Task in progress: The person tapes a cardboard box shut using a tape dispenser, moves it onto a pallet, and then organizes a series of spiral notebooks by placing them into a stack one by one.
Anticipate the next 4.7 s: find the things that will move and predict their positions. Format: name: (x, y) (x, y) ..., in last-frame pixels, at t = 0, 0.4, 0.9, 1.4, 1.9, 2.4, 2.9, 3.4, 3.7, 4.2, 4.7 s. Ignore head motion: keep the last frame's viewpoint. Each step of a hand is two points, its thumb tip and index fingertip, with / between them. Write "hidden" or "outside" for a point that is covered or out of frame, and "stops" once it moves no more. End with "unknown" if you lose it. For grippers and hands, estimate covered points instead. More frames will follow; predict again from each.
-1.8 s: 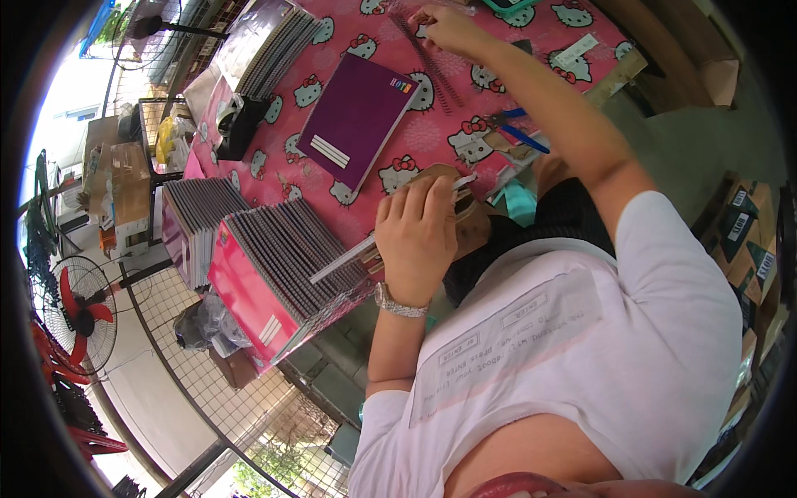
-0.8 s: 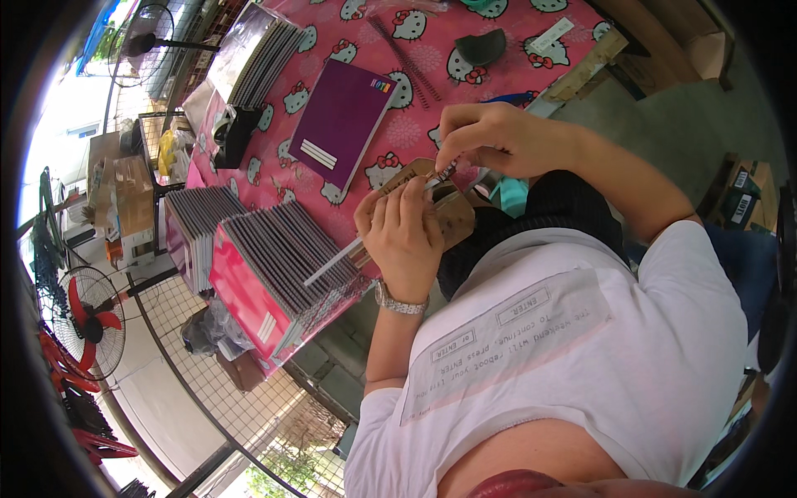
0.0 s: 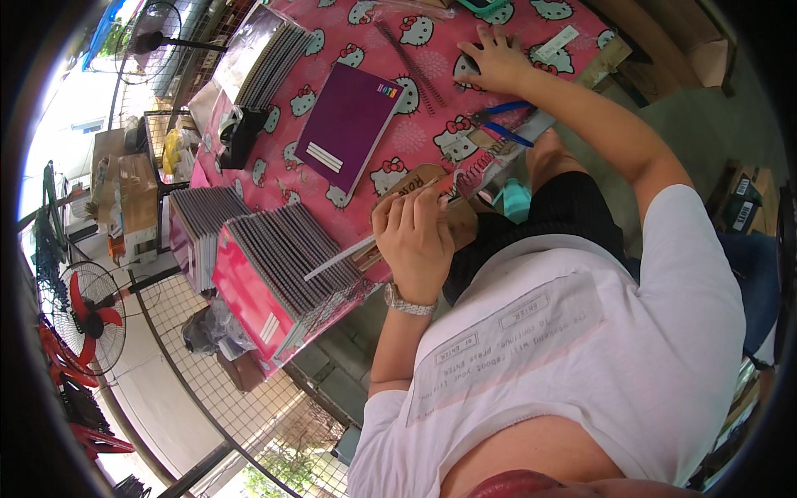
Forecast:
reddish-brown notebook: (370, 240) (354, 256) (362, 240) (356, 247) (361, 252) (384, 225) (409, 220) (390, 236) (439, 201) (438, 202) (430, 205)
dark green rubber pad: (487, 52) (447, 180) (423, 181) (419, 187) (389, 185) (397, 161) (414, 183) (409, 205) (375, 200) (372, 213) (363, 230)
black spiral coil: (479, 171) (506, 155) (486, 171) (499, 161) (478, 185) (475, 169) (484, 187) (489, 176) (464, 191) (458, 198) (451, 203)
left hand: (441, 199)/(435, 187) (432, 214)/(414, 201) (431, 210)/(408, 210) (427, 214)/(401, 210) (417, 226)/(391, 221) (393, 228)/(359, 228) (406, 228)/(374, 230) (408, 233)/(376, 231) (406, 238)/(376, 228) (402, 240)/(367, 235) (369, 252)/(347, 241)
right hand: (464, 65)/(462, 37) (460, 201)/(418, 201) (450, 205)/(429, 197) (451, 206)/(423, 207) (427, 224)/(403, 223) (390, 162)/(380, 175) (445, 204)/(409, 204) (428, 227)/(397, 223) (419, 233)/(384, 233) (404, 233)/(374, 237) (378, 240)/(354, 241)

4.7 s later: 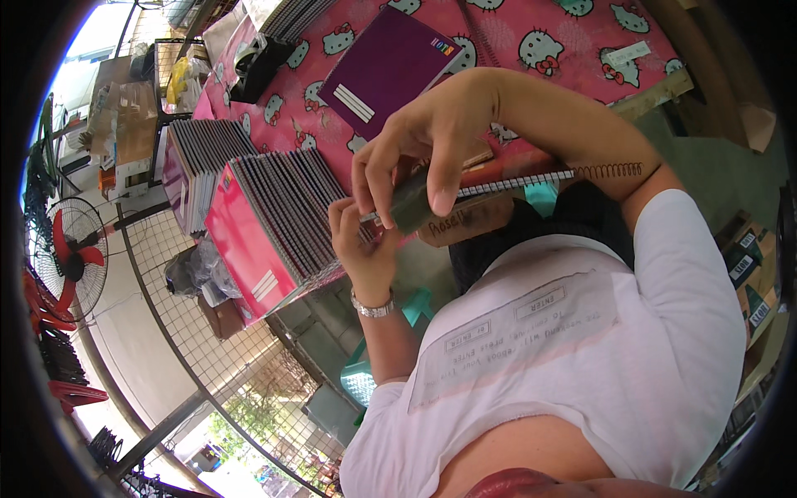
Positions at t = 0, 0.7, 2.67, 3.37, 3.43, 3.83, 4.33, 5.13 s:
reddish-brown notebook: (473, 181) (457, 176) (470, 139) (203, 345) (193, 329) (246, 243) (244, 241) (250, 249)
purple notebook: (389, 70) (389, 70) (389, 70) (389, 70) (389, 70) (389, 70) (384, 72) (363, 88)
dark green rubber pad: (412, 199) (393, 173) (556, 43) (556, 43) (556, 43) (546, 42) (556, 36) (556, 36)
blue-handled pliers: hidden hidden (405, 289) (557, 153) (563, 137) (584, 120) stops
black spiral coil: (504, 186) (482, 169) (432, 121) (202, 375) (189, 348) (270, 223) (264, 219) hidden
left hand: (395, 218)/(373, 202) (383, 212)/(362, 198) (369, 198)/(360, 193) (147, 424)/(124, 391) (102, 367)/(93, 339) (220, 224)/(206, 208) (235, 263)/(224, 254) (299, 87)/(273, 77)
right hand: (427, 214)/(391, 207) (420, 186)/(401, 179) (431, 242)/(404, 204) (549, 147)/(534, 108) (561, 131)/(549, 98) (547, 59)/(538, 38) (422, 42)/(431, 26) (399, 67)/(400, 48)

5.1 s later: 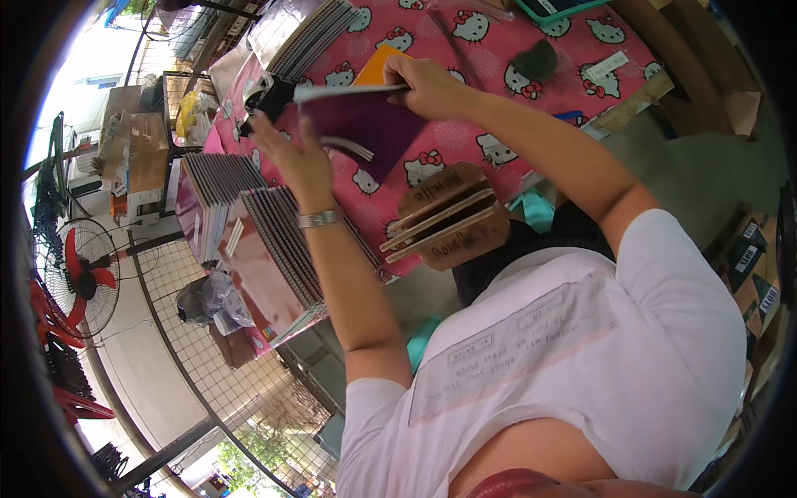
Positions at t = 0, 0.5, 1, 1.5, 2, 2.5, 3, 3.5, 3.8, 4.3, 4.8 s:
purple notebook: (364, 122) (403, 221) (403, 232) (416, 231) (416, 222) (418, 226) (427, 241) (418, 228) (420, 228) (410, 240) (400, 234)
dark green rubber pad: (536, 61) (536, 61) (536, 61) (536, 61) (536, 61) (536, 61) (536, 61) (536, 61) (547, 54) (495, 166) (503, 171)
black spiral coil: hidden (468, 57) (466, 51) (532, 142) (527, 153) (520, 160) (523, 197) (518, 182) (539, 167) (549, 171) (556, 176)
left hand: (305, 122)/(281, 113) (441, 195)/(431, 188) (450, 204)/(453, 183) (476, 191)/(461, 184) (469, 185)/(454, 179) (471, 192)/(462, 180) (476, 213)/(476, 196) (486, 192)/(478, 170) (486, 191)/(481, 177) (475, 206)/(455, 198) (478, 202)/(460, 194)
right hand: (396, 101)/(396, 83) (480, 176)/(460, 153) (460, 34)/(458, 22) (531, 151)/(514, 136) (522, 154)/(503, 159) (532, 159)/(494, 167) (541, 183)/(508, 200) (517, 173)/(497, 160) (507, 92)/(506, 79) (522, 188)/(484, 184) (522, 195)/(479, 188)

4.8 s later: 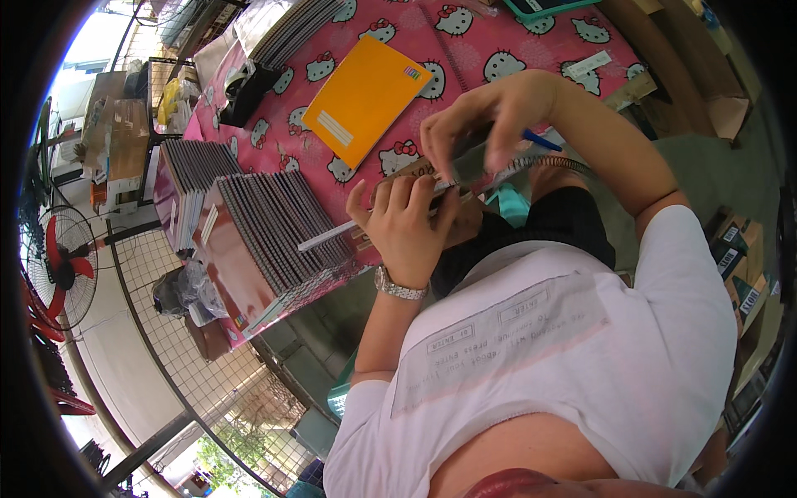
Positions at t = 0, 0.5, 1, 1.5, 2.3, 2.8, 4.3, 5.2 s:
purple notebook: (367, 219) (369, 224) (368, 226) (390, 205) (412, 205) (435, 203) (434, 191) (425, 166)
dark green rubber pad: (471, 158) (443, 160) (438, 176) (393, 168) (410, 176) (407, 186) (370, 198) (499, 46)
black spiral coil: (523, 163) (509, 167) (516, 170) (497, 176) (517, 164) (498, 180) (470, 181) (421, 144)
left hand: (448, 191)/(430, 184) (429, 204)/(402, 197) (434, 206)/(408, 198) (419, 210)/(388, 202) (416, 210)/(386, 204) (415, 221)/(385, 212) (379, 218)/(354, 207) (353, 194)/(342, 185)
right hand: (488, 182)/(448, 176) (487, 187)/(442, 189) (468, 203)/(428, 193) (439, 202)/(401, 195) (457, 198)/(414, 196) (442, 210)/(398, 212) (391, 211)/(361, 210) (540, 142)/(538, 112)

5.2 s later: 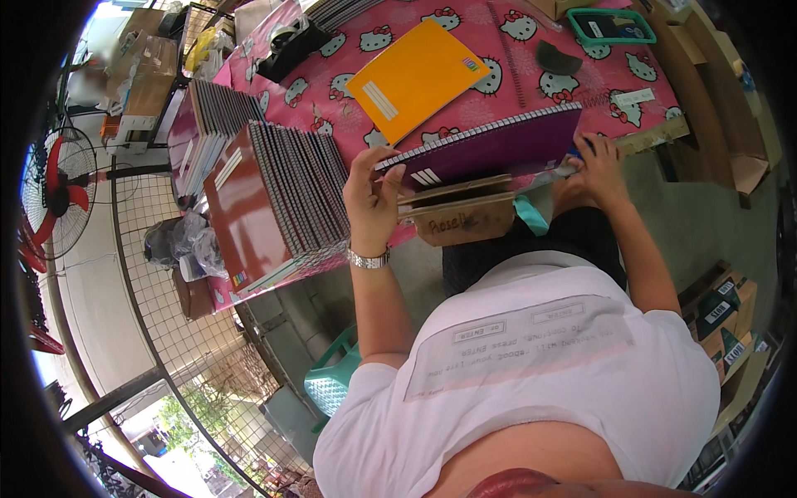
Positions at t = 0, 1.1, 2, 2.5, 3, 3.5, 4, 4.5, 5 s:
purple notebook: (486, 149) (490, 134) (257, 197) stops
yellow notebook: (416, 81) (416, 81) (411, 80) (406, 83) (419, 167) (429, 185) (422, 182) stops
blue-handled pliers: (577, 156) (447, 222) (574, 105) stops
black spiral coil: (479, 129) (464, 117) (283, 166) (283, 166) (283, 166) hidden hidden hidden hidden
black spiral coil: (508, 56) (508, 56) (508, 56) (508, 56) (508, 56) (505, 51) (519, 94) (534, 144) (529, 154)
left hand: (399, 164)/(389, 153) (390, 178)/(384, 160) (326, 160)/(325, 123) (374, 50)/(360, 37) (491, 139)/(493, 122) (511, 161)/(506, 149) (506, 155)/(502, 144) (507, 162)/(505, 149) (502, 162)/(503, 145)
right hand: (575, 158)/(579, 130) (436, 221)/(420, 202) (452, 68)/(469, 51) (430, 89)/(424, 67) (485, 166)/(473, 137) (488, 20)/(496, 12) (530, 89)/(509, 80) (550, 148)/(533, 141) (553, 154)/(532, 149)

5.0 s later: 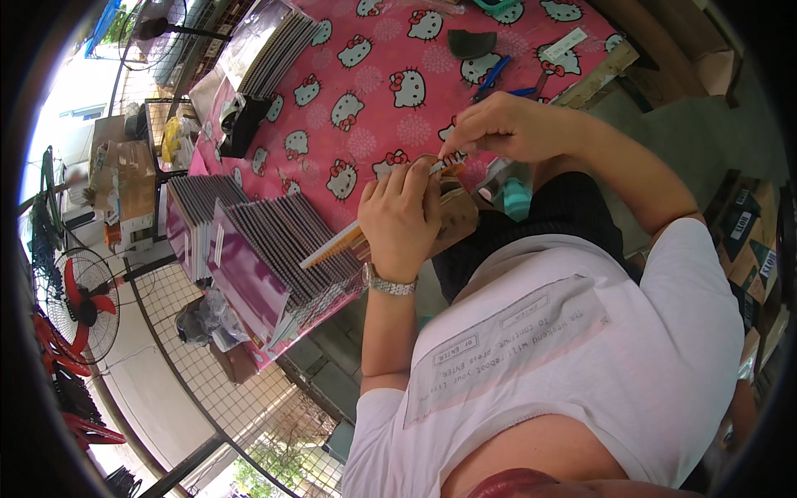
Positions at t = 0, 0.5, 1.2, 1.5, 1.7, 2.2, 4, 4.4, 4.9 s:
yellow notebook: (360, 230) (365, 235) (399, 204) (376, 225) (373, 227) (391, 214) (459, 178) (438, 191) (431, 194)
dark green rubber pad: (472, 44) (472, 44) (433, 159) (442, 160) (433, 164) (391, 172) (386, 205) (356, 209) (348, 220)
black spiral coil: (456, 158) (452, 166) (490, 158) (498, 135) (492, 134) (465, 165) (457, 174) (440, 183) (429, 190)
left hand: (431, 176)/(425, 161) (445, 178)/(430, 168) (420, 202)/(399, 197) (428, 201)/(403, 198) (428, 203)/(401, 197) (405, 216)/(373, 210) (383, 239)/(357, 231) (378, 242)/(354, 231) (371, 237)/(343, 230)
right hand: (478, 149)/(452, 155) (445, 127)/(430, 125) (456, 171)/(420, 172) (458, 181)/(415, 184) (454, 184)/(408, 190) (431, 198)/(386, 204) (405, 214)/(371, 218) (383, 215)/(359, 221) (370, 220)/(351, 220)

